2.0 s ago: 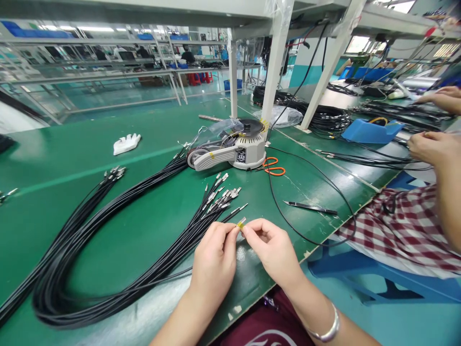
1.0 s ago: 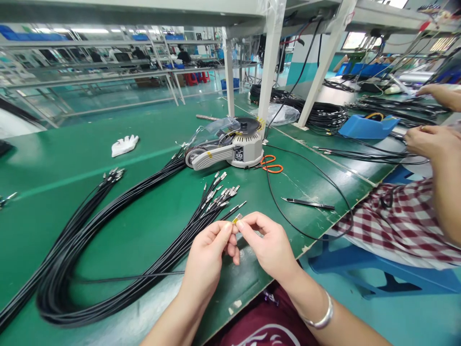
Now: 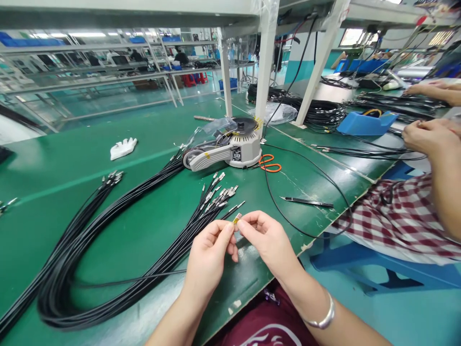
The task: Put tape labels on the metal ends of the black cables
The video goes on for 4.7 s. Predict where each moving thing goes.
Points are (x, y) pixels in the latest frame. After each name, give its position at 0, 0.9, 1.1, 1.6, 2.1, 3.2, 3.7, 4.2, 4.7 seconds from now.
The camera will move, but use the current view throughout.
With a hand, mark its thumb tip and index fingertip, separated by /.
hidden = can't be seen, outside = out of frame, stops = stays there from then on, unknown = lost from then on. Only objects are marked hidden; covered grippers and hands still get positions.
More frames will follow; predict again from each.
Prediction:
small yellow tape label: (236, 221) (235, 221) (235, 221) (233, 221) (233, 221) hidden (242, 225) stops
left hand: (236, 224)/(236, 233) (235, 224)/(236, 233) (236, 224)/(235, 234) (232, 222)/(235, 236) (232, 223)/(232, 239) (238, 225)/(236, 238) (240, 233)/(243, 233) (237, 234)/(243, 228) (235, 235)/(241, 227)
right hand: (239, 222)/(241, 226) (238, 225)/(239, 234) (240, 225)/(243, 233) (237, 224)/(239, 229) (236, 224)/(237, 231) (237, 221)/(237, 226) (247, 228)/(249, 234) stops

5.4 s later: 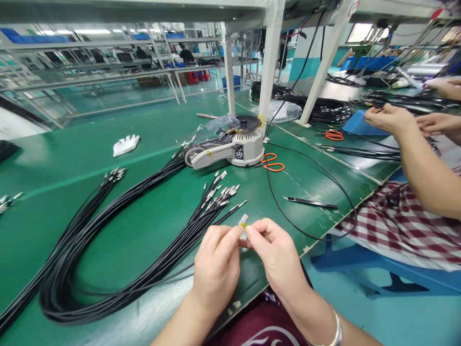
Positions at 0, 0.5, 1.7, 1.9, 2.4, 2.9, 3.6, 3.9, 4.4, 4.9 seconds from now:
black cable with metal end: (243, 221) (243, 220) (243, 221) (243, 221) (243, 220) (241, 220) (241, 221) (240, 221) (243, 245) (254, 236)
small yellow tape label: (243, 226) (243, 225) (243, 226) (243, 226) (243, 226) (241, 223) (239, 222) (238, 224) (241, 247) (253, 237)
left hand: (234, 240)/(247, 231) (236, 237)/(245, 226) (235, 238)/(245, 232) (236, 238)/(246, 228) (235, 238)/(245, 227) (238, 230)/(240, 235) (236, 225)/(237, 238) (236, 226)/(239, 242) (242, 248)/(239, 270) (249, 241)/(252, 250)
right hand: (245, 228)/(249, 237) (245, 226)/(250, 235) (245, 228)/(250, 236) (243, 227)/(250, 236) (245, 226)/(251, 236) (243, 226)/(245, 232) (241, 224)/(242, 233) (243, 224)/(242, 231) (243, 249)/(241, 246) (257, 242)/(253, 237)

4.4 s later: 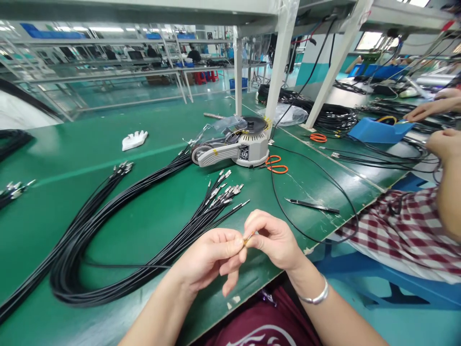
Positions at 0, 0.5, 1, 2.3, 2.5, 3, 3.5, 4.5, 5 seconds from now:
black cable with metal end: (247, 240) (257, 233) (257, 232) (267, 246) (266, 244) (269, 248) (269, 260) (267, 304) (263, 259)
black cable with metal end: (246, 203) (246, 203) (246, 203) (246, 203) (246, 203) (246, 203) (246, 203) (246, 203) (257, 209)
small yellow tape label: (245, 242) (256, 234) (256, 233) (266, 246) (265, 244) (267, 247) hidden hidden hidden
left hand: (246, 242)/(242, 264) (252, 238)/(254, 246) (253, 235)/(253, 247) (263, 249)/(264, 258) (263, 247)/(265, 255) (267, 251)/(267, 260) (269, 260)/(270, 277) (240, 217)/(242, 217) (260, 210)/(260, 217)
right hand: (246, 244)/(245, 241) (260, 239)/(256, 233) (264, 232)/(257, 227) (271, 245)/(273, 246) (272, 243)/(273, 244) (275, 252)/(271, 250) (272, 258)/(274, 263) (285, 310)/(281, 324) (267, 208)/(262, 206)

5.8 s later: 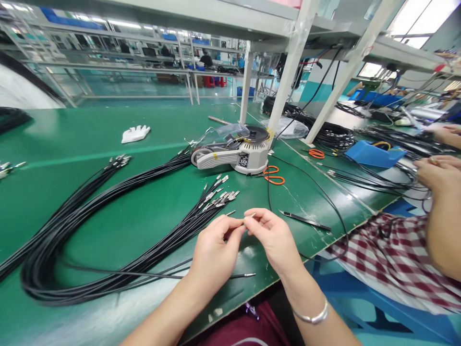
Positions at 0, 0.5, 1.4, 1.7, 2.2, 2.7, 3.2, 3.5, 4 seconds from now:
black cable with metal end: (244, 221) (246, 217) (249, 232) (250, 231) (248, 233) (250, 234) stops
black craft knife: (305, 221) (305, 221) (289, 242) (277, 249) (267, 252) (267, 253) (265, 252) (280, 240) (271, 222)
left hand: (242, 227)/(246, 233) (242, 228)/(244, 220) (239, 237)/(242, 237) (240, 236)/(243, 240) (240, 237)/(243, 241) (240, 236)/(244, 241) (242, 237)/(246, 243) (243, 238)/(249, 233) (253, 240)/(257, 232)
right hand: (244, 220)/(244, 216) (250, 214)/(249, 219) (292, 243)/(284, 234) (279, 251)/(269, 241) (267, 251)/(260, 241) (266, 251)/(259, 241) (263, 250)/(256, 240) (276, 242)/(271, 234) (257, 224)/(261, 237)

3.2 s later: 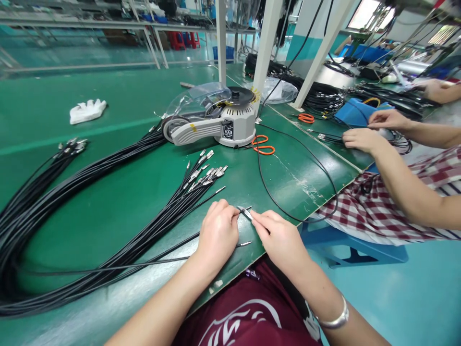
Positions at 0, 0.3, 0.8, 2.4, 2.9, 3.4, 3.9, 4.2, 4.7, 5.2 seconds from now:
black cable with metal end: (247, 209) (246, 206) (245, 209) hidden (221, 194) (235, 195) stops
small yellow tape label: hidden hidden hidden hidden (250, 100) (237, 199) (234, 199) stops
black craft knife: (258, 224) (272, 210) (262, 194) (293, 186) stops
left hand: (234, 213)/(238, 218) (234, 213)/(241, 208) (245, 214)/(248, 206) unknown
right hand: (256, 222)/(249, 214) (269, 212)/(263, 205) (248, 198)/(253, 210) (257, 104)/(252, 120) (252, 98)/(249, 103) (238, 201)/(238, 208) stops

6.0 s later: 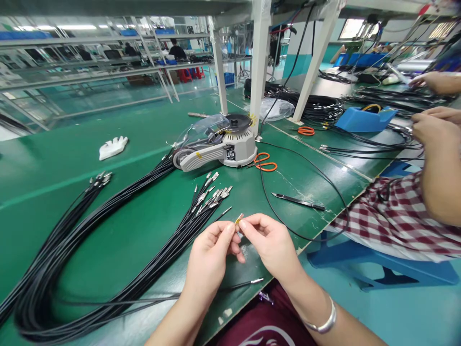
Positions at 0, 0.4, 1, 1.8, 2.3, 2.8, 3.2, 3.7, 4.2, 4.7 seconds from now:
black cable with metal end: (239, 219) (240, 224) (255, 235) (264, 234) (266, 241) (273, 245) (270, 248) (269, 267) (282, 322) (282, 322)
black cable with metal end: (227, 210) (227, 210) (227, 210) (227, 210) (227, 210) (227, 210) (227, 210) (227, 210) (237, 214) (240, 221)
small yellow tape label: (238, 222) (239, 227) (252, 240) (261, 235) (264, 242) hidden hidden hidden hidden hidden
left hand: (236, 225)/(238, 236) (239, 230)/(238, 247) (248, 242)/(246, 256) (246, 248)/(250, 254) (263, 246)/(266, 253) (271, 249)/(269, 265) (269, 252)/(269, 270) (263, 250)/(259, 268) (235, 218)/(237, 224) (234, 232)/(237, 220)
right hand: (241, 223)/(240, 229) (243, 228)/(242, 234) (260, 237)/(249, 229) (269, 234)/(268, 233) (271, 238)/(272, 243) (280, 243)/(279, 245) (273, 247)/(273, 250) (278, 266)/(278, 273) (265, 227)/(259, 224) (241, 218)/(243, 223)

